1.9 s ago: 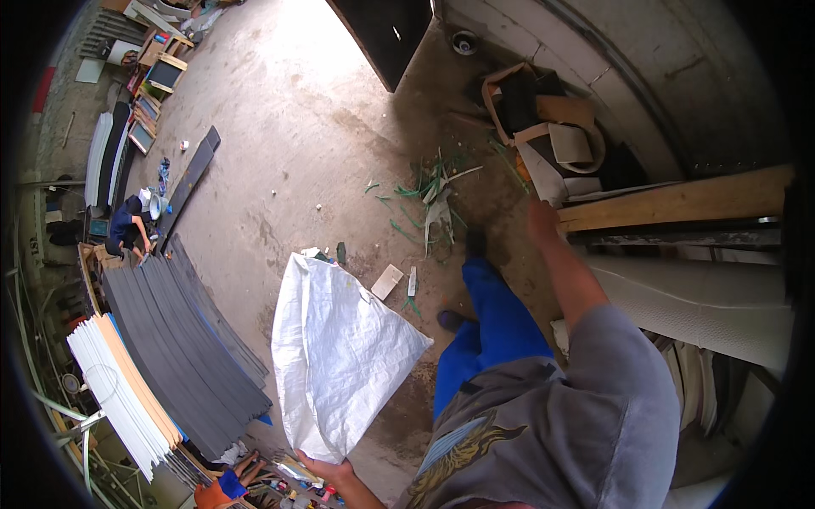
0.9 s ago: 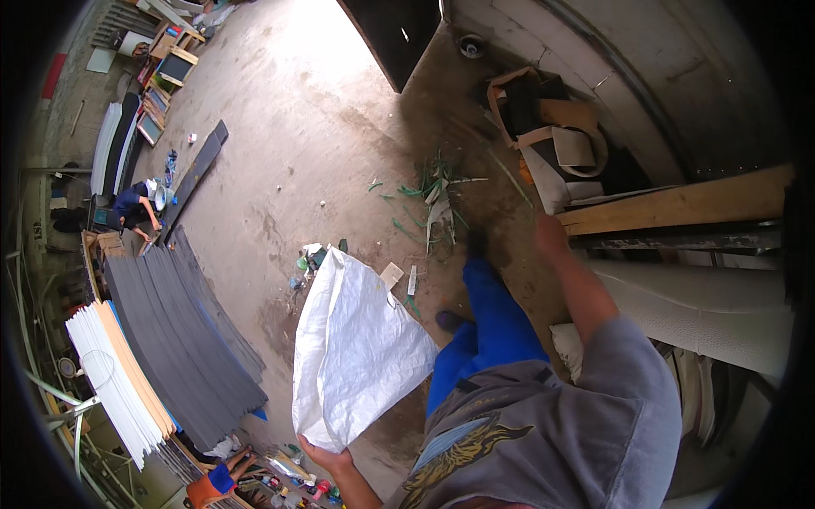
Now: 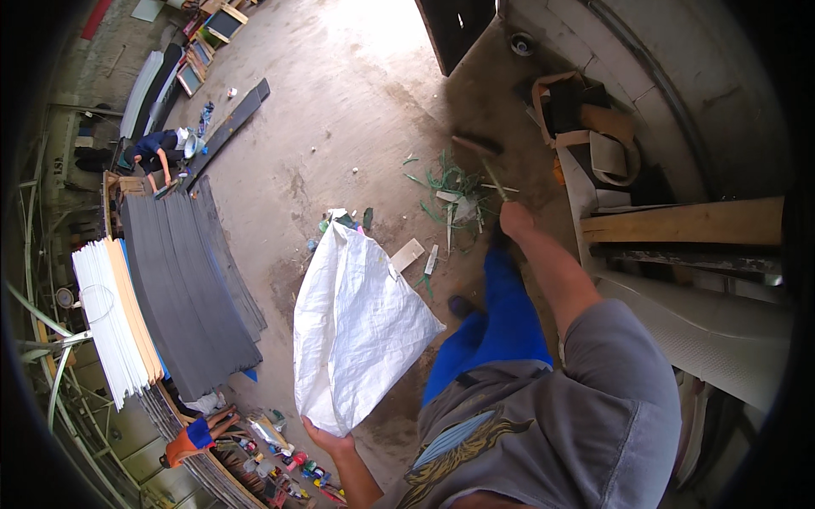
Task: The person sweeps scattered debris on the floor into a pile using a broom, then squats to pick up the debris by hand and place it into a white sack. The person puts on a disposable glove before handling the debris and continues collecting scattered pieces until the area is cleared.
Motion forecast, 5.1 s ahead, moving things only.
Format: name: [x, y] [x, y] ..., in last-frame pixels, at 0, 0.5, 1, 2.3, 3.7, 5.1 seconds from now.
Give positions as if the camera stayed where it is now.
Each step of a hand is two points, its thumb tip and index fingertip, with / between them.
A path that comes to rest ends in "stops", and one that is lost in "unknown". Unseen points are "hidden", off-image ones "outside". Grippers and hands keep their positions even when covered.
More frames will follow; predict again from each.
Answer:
white woven sack: [354, 326] [355, 352] [349, 358] [385, 367] [462, 425] [494, 453]
broom with green handle: [490, 173] [459, 172] [448, 214] [504, 214] [452, 269] [483, 300]
pile of green strapping and plastic scraps: [451, 199] [451, 199] [428, 228] [423, 229] [400, 260] [380, 267]
left hand: [300, 417]/[310, 397] [310, 432]/[316, 414] [308, 427]/[314, 408] [357, 457]/[360, 439] [473, 487]/[470, 476] [554, 505]/[545, 496]
right hand: [509, 213]/[509, 215] [497, 213]/[495, 207] [498, 256]/[494, 242] [513, 259]/[515, 257] [471, 296]/[470, 292] [487, 251]/[486, 250]

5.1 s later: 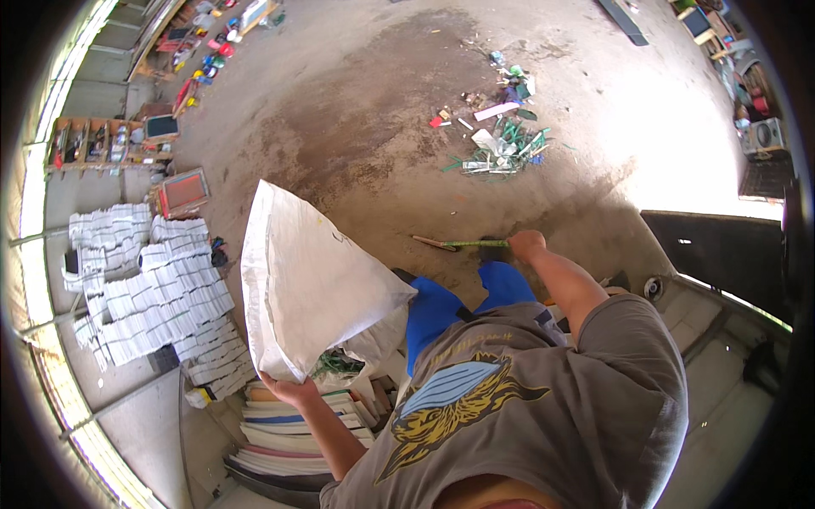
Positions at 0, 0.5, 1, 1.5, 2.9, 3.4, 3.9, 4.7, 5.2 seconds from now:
white woven sack: [309, 280] [348, 310] [331, 298] [314, 263] [306, 198] [311, 185] [316, 152] [313, 104] [307, 79]
broom with green handle: [469, 243] [522, 175] [496, 195] [511, 153] [434, 126] [491, 102] [463, 97] [454, 73] [439, 41]
pile of green strapping and plastic scraps: [504, 143] [518, 141] [518, 139] [520, 129] [505, 110] [507, 114] [514, 115] stops
left hand: [259, 372]/[261, 354] [292, 404]/[290, 385] [280, 393]/[278, 372] [262, 350]/[264, 332] [237, 264]/[245, 256] [240, 244]/[247, 241] [236, 204]/[244, 201] [234, 128]/[236, 134] [237, 98]/[240, 107]
right hand: [520, 248]/[517, 247] [567, 194]/[566, 197] [539, 209]/[537, 211] [549, 191]/[547, 191] [480, 145]/[477, 145] [535, 135]/[531, 135] [498, 119]/[498, 122] [484, 98]/[485, 103] [469, 75]/[469, 71]

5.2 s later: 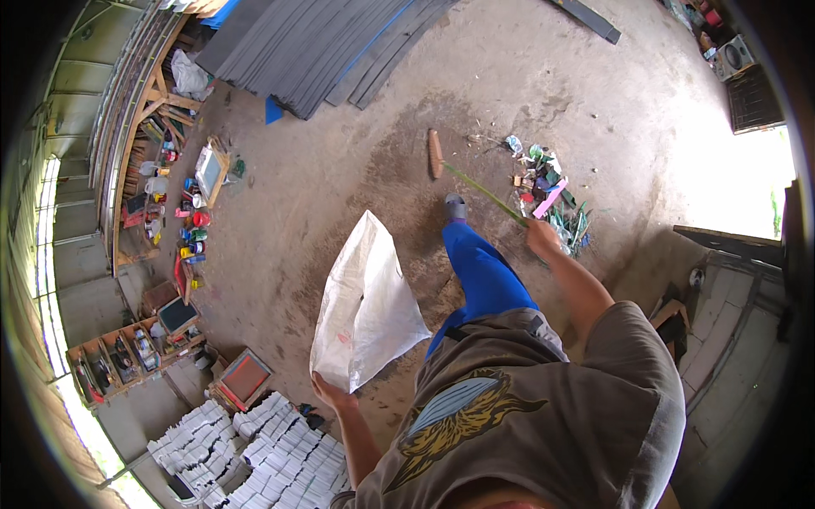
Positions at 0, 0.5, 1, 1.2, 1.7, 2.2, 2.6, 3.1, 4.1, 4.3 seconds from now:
white woven sack: [364, 305] [339, 253] [323, 196] [326, 174] [350, 140] [356, 104] [370, 58] [364, 43] [400, 13] [405, 7]
broom with green handle: [476, 186] [491, 161] [454, 144] [447, 127] [545, 171] [505, 121] [507, 88] outside [518, 58] [530, 68]
pile of green strapping and plastic scraps: [549, 199] [549, 199] [549, 199] [549, 199] [555, 211] [549, 216] stops
left hand: [313, 373]/[313, 366] [275, 317]/[281, 313] [254, 265]/[259, 264] [248, 232]/[253, 234] [260, 164]/[272, 163] [267, 114]/[274, 121] [286, 68]/[294, 75] [285, 42]/[284, 59] outside/[319, 12] outside/[327, 2]
right hand: [530, 230]/[524, 219] [538, 202]/[534, 198] [504, 193]/[497, 184] [485, 164]/[481, 161] [550, 228]/[548, 222] [520, 168]/[518, 170] [519, 144]/[520, 137] [464, 26]/[462, 24] [525, 92]/[525, 91] [533, 106]/[534, 104]

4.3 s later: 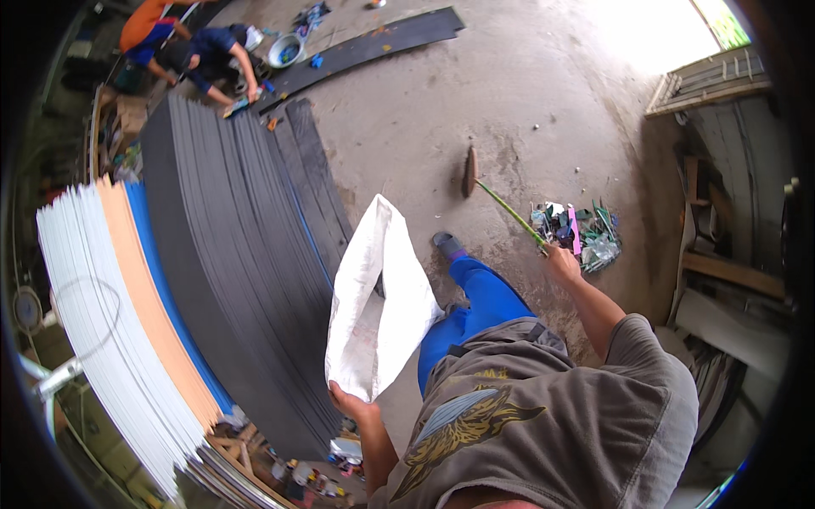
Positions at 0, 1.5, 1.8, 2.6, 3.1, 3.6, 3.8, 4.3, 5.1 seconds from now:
white woven sack: [377, 299] [374, 278] [386, 279] [453, 177] [510, 152] [531, 156] [536, 151] [539, 151] [540, 179]
broom with green handle: [503, 206] [546, 252] [528, 224] [567, 152] [606, 217] [613, 240] [617, 213] [610, 246] [616, 252]
pile of green strapping and plastic scraps: [578, 234] [578, 234] [578, 234] [578, 234] [578, 234] [611, 240] [628, 243] [630, 243] [627, 249]
left hand: [330, 381]/[332, 374] [305, 337]/[309, 322] [308, 324]/[314, 308] [364, 242]/[354, 238] [422, 159]/[404, 159] [444, 130]/[435, 130] [455, 126]/[443, 126] [469, 116]/[449, 116] [480, 130]/[460, 129]
right hand: [550, 256]/[543, 244] [562, 300]/[559, 288] [548, 282]/[544, 268] [578, 203]/[573, 197] [599, 282]/[600, 272] [596, 289]/[597, 280] [598, 269]/[599, 259] [595, 296]/[595, 285] [596, 292]/[595, 287]

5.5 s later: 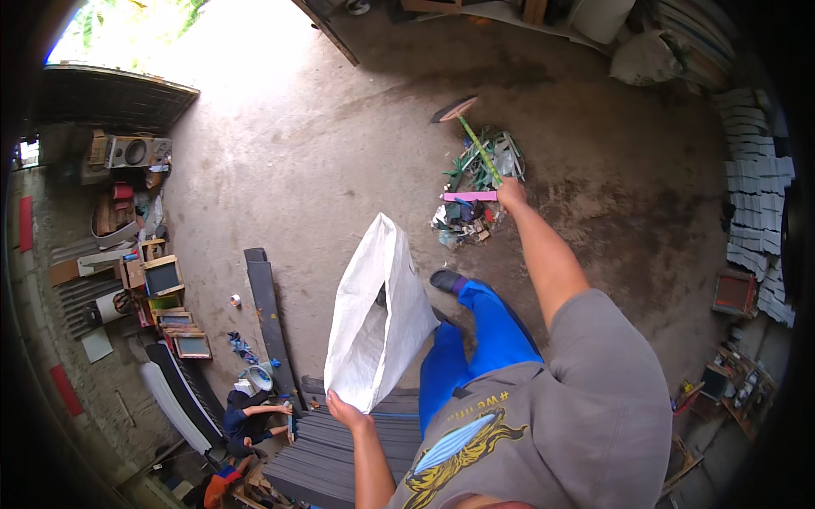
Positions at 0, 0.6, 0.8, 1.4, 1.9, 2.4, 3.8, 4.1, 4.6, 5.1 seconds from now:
white woven sack: [377, 313] [400, 323] [410, 331] [447, 353] [495, 332] [515, 321] [501, 332] [497, 326] [502, 312] [511, 319]
broom with green handle: [475, 141] [495, 188] [516, 171] [554, 102] [530, 143] [524, 123] [566, 100] [607, 70] [571, 107] [540, 108]
left hand: [327, 391]/[330, 384] [360, 397]/[358, 385] [379, 406]/[377, 395] [449, 440]/[444, 430] [505, 437]/[498, 426] [523, 422]/[517, 414] [506, 436]/[501, 431] [491, 434]/[484, 431] [487, 415]/[479, 412] [513, 419]/[505, 413]
right hand: [501, 188]/[498, 180] [527, 227]/[529, 230] [563, 221]/[568, 221] [594, 137]/[591, 134] [581, 164]/[579, 167] [562, 144]/[563, 149] [619, 137]/[610, 122] [622, 100]/[622, 97] [614, 142]/[609, 137] [571, 140]/[572, 141]

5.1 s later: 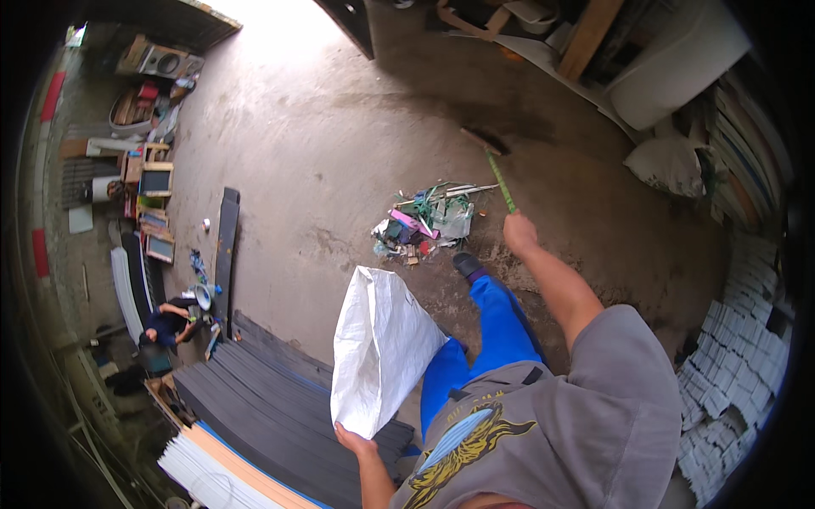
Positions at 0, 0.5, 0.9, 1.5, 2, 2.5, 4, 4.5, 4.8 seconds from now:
white woven sack: [378, 347] [370, 356] [352, 371] [360, 397] [372, 398] [372, 393] [338, 312] [374, 260] [384, 244]
broom with green handle: [498, 176] [438, 190] [420, 242] [390, 262] [360, 299] [409, 286] [457, 166] [474, 151] [469, 146]
pile of green strapping and plastic scraps: [425, 223] [425, 223] [419, 234] [407, 254] [399, 273] [414, 261] [420, 231] stops
left hand: [336, 422]/[338, 416] [346, 430]/[350, 422] [330, 435]/[335, 427] [342, 445]/[345, 438] [356, 447]/[359, 440] [354, 444]/[358, 436] [308, 360]/[315, 359] [349, 286]/[351, 280] [366, 257]/[367, 251]
right hand: [513, 221]/[516, 220] [483, 227]/[484, 223] [463, 262]/[467, 259] [432, 271]/[435, 269] [414, 316]/[412, 307] [456, 298]/[457, 289] [533, 200]/[530, 187] [545, 192]/[542, 180] [534, 184]/[534, 175]

